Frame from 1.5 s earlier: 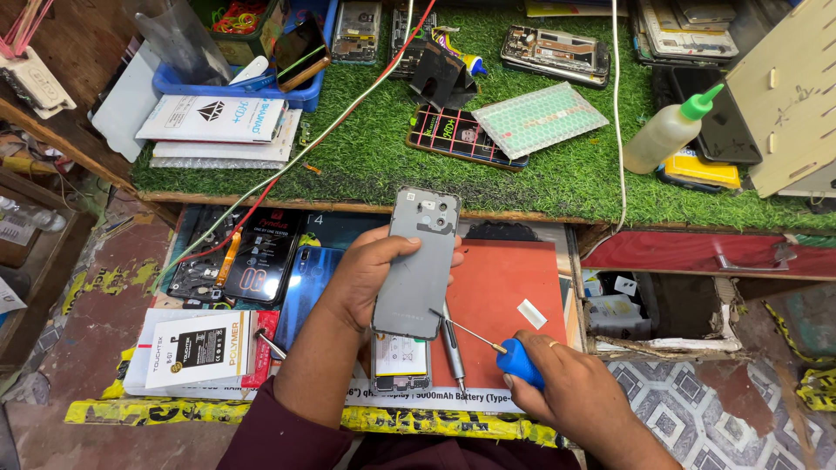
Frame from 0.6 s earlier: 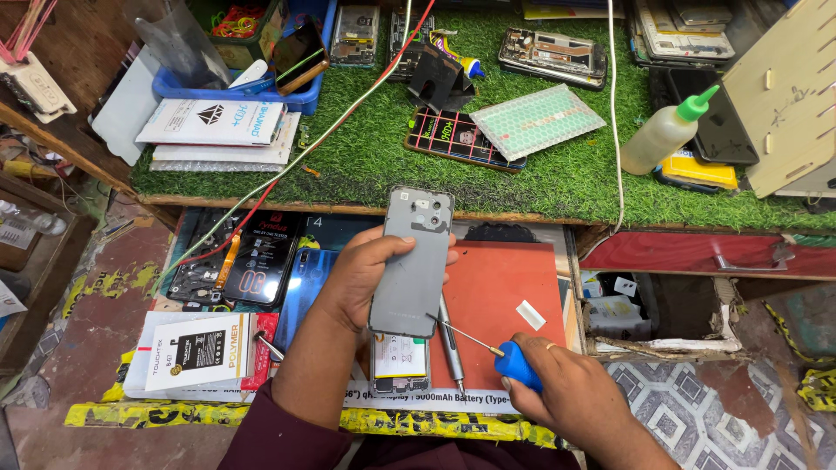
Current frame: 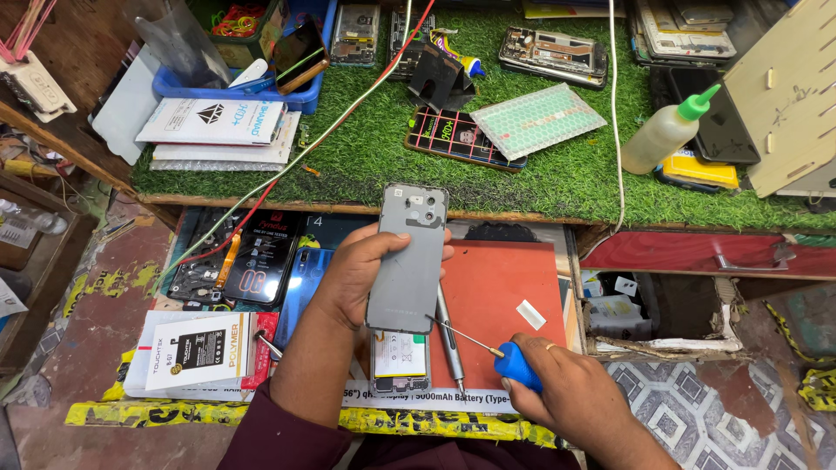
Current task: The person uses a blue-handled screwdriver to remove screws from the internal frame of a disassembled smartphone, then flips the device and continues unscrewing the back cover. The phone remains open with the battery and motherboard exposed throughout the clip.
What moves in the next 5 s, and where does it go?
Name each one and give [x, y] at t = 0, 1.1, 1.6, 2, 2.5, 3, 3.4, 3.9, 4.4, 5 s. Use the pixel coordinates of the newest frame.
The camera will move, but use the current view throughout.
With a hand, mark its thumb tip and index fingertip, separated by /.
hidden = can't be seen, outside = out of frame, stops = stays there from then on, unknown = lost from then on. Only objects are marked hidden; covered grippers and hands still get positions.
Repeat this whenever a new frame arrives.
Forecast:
gray phone back cover: [406, 258] hidden [410, 259] [408, 257] [405, 255] [404, 252] [405, 248] [400, 245] [442, 243] [401, 216]
blue-handled screwdriver: [515, 364] [513, 367] [511, 367] [513, 362] [514, 363] [514, 365] [516, 357] [514, 360] [502, 334] [521, 335]
right hand: [511, 385]/[515, 342] [509, 389]/[513, 343] [507, 388]/[511, 343] [509, 383]/[512, 338] [509, 383]/[513, 342] [508, 385]/[512, 343] [509, 376]/[519, 331] [509, 381]/[516, 336] [500, 344]/[483, 324] [514, 349]/[522, 317]

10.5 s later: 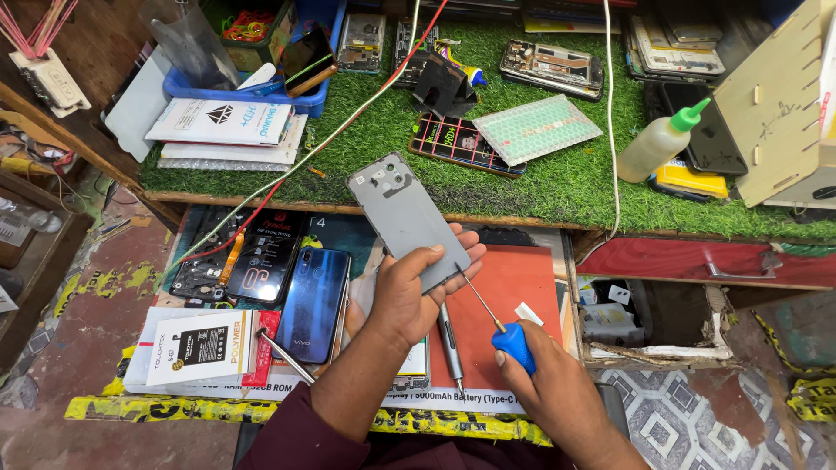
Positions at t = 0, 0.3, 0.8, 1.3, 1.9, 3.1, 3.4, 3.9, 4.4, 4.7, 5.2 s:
gray phone back cover: [409, 225] [407, 223] [408, 223] [427, 228] [432, 234] [416, 224] [416, 223] [416, 221] [425, 225] [428, 227] [433, 230]
blue-handled screwdriver: [512, 345] [511, 345] [508, 346] [507, 348] [503, 348] [501, 351] [500, 351] [499, 354] stops
left hand: [437, 252]/[453, 228] [432, 246]/[452, 222] [424, 240]/[453, 220] [388, 216]/[470, 231] [392, 223]/[476, 233] [377, 214]/[459, 224] [377, 213]/[461, 226] [376, 210]/[461, 229] [387, 211]/[468, 238] [389, 212]/[471, 241] [396, 214]/[476, 244]
right hand: [502, 355]/[518, 320] [501, 357]/[514, 323] [498, 358]/[513, 324] [497, 361]/[512, 321] [494, 364]/[508, 326] [491, 367]/[505, 332] [490, 369]/[505, 332] [489, 372]/[501, 332] stops

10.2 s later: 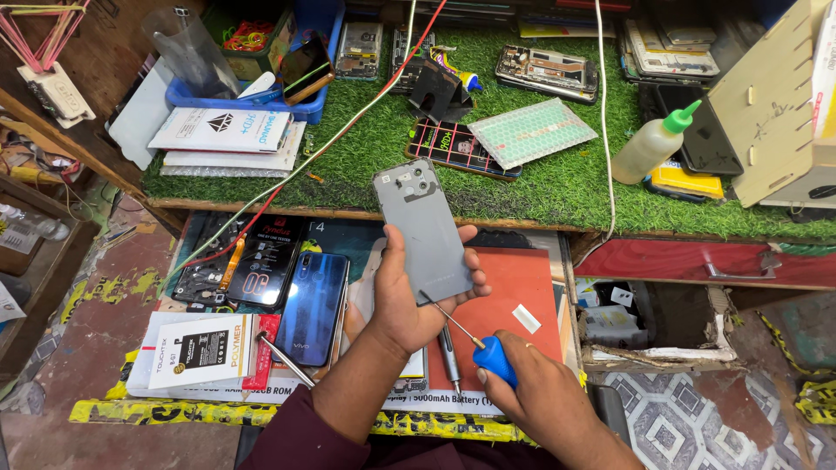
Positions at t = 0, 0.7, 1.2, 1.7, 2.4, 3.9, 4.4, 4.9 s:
gray phone back cover: [423, 232] [421, 233] [415, 231] [405, 236] [400, 235] [411, 235] [435, 236] [510, 307]
blue-handled screwdriver: [494, 358] [491, 361] [491, 361] [489, 361] [489, 361] [488, 363] [514, 355] [528, 348]
left hand: [381, 225]/[468, 231] [379, 227]/[467, 230] [373, 230]/[459, 224] [361, 243]/[445, 217] [355, 244]/[439, 215] [362, 239]/[446, 211] [430, 241]/[474, 236] [484, 282]/[481, 226]
right hand: [484, 376]/[497, 333] [481, 379]/[495, 335] [481, 378]/[494, 334] [480, 381]/[492, 337] [481, 380]/[492, 335] [479, 382]/[489, 339] [502, 371]/[508, 335] [523, 353]/[512, 334]

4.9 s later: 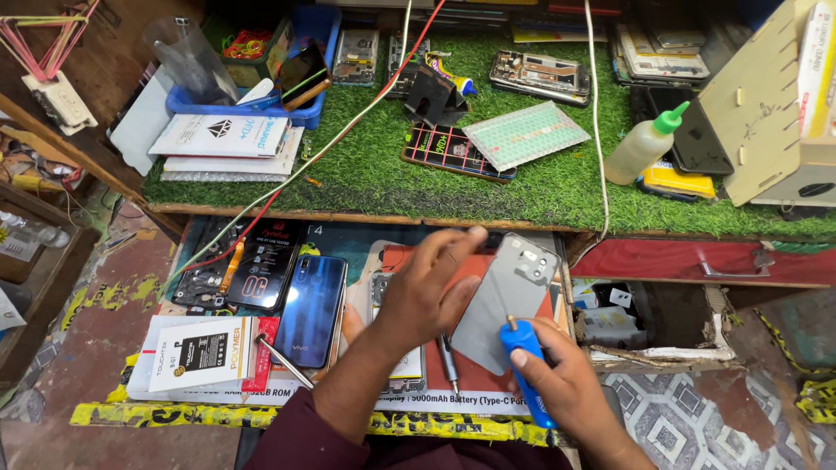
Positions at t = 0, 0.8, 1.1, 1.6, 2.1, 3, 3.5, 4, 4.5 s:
gray phone back cover: [504, 308] [511, 320] [508, 344] [508, 339] [480, 326] [488, 305] [432, 226] [399, 200] [407, 208]
blue-handled screwdriver: [522, 349] [526, 353] [534, 374] [544, 372] [522, 372] [522, 349] [503, 348] [485, 355] [478, 355]
left hand: [477, 284]/[474, 228] [459, 297]/[471, 284] [444, 274]/[447, 260] [450, 275]/[428, 277] [439, 257]/[471, 263] [428, 263]/[507, 273] [367, 208]/[451, 191] [334, 198]/[404, 159] [343, 204]/[417, 168]
right hand: [517, 353]/[507, 335] [518, 366]/[515, 357] [526, 382]/[525, 389] [550, 372]/[529, 372] [532, 390]/[504, 361] [523, 358]/[501, 330] [497, 356]/[492, 336] [476, 369]/[482, 339] [467, 367]/[471, 343]

